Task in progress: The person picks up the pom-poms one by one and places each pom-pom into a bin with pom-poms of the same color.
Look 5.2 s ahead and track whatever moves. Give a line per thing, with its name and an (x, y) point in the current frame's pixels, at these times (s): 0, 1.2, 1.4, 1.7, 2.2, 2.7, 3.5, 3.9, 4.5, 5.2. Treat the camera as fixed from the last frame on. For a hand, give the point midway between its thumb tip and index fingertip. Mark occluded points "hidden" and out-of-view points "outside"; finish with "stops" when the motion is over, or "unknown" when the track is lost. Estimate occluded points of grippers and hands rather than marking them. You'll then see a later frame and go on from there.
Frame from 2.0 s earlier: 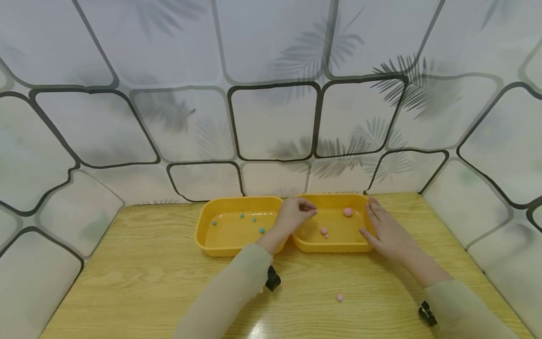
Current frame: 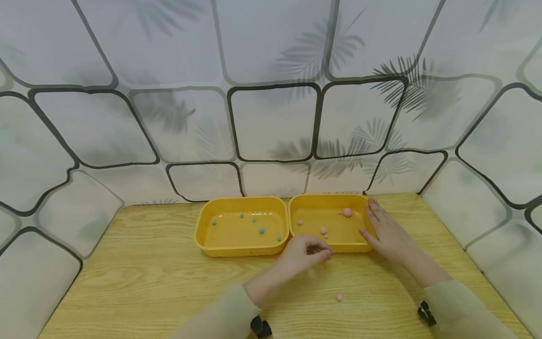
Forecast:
small pink pom-pom: (339, 298) (339, 298) (339, 298) (340, 298) (340, 299) (340, 300) (340, 289) (341, 278) (333, 243) (319, 217)
left hand: (331, 254) (341, 292) (342, 295) (342, 297) (341, 300) (341, 301) (343, 290) (344, 279) (336, 245) (321, 217)

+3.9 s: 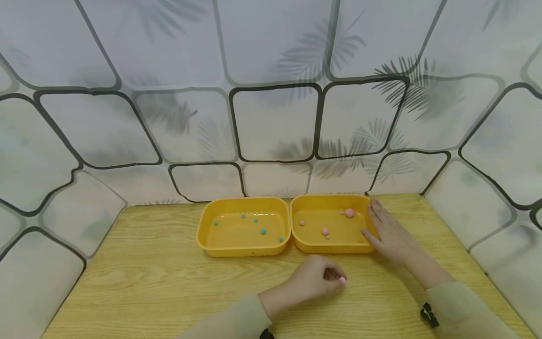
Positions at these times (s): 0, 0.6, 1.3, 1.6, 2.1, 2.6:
small pink pom-pom: (342, 280) (334, 245) (320, 218) (318, 212) (316, 213) hidden
left hand: (345, 281) (337, 246) (322, 218) (320, 212) (317, 213) (317, 209)

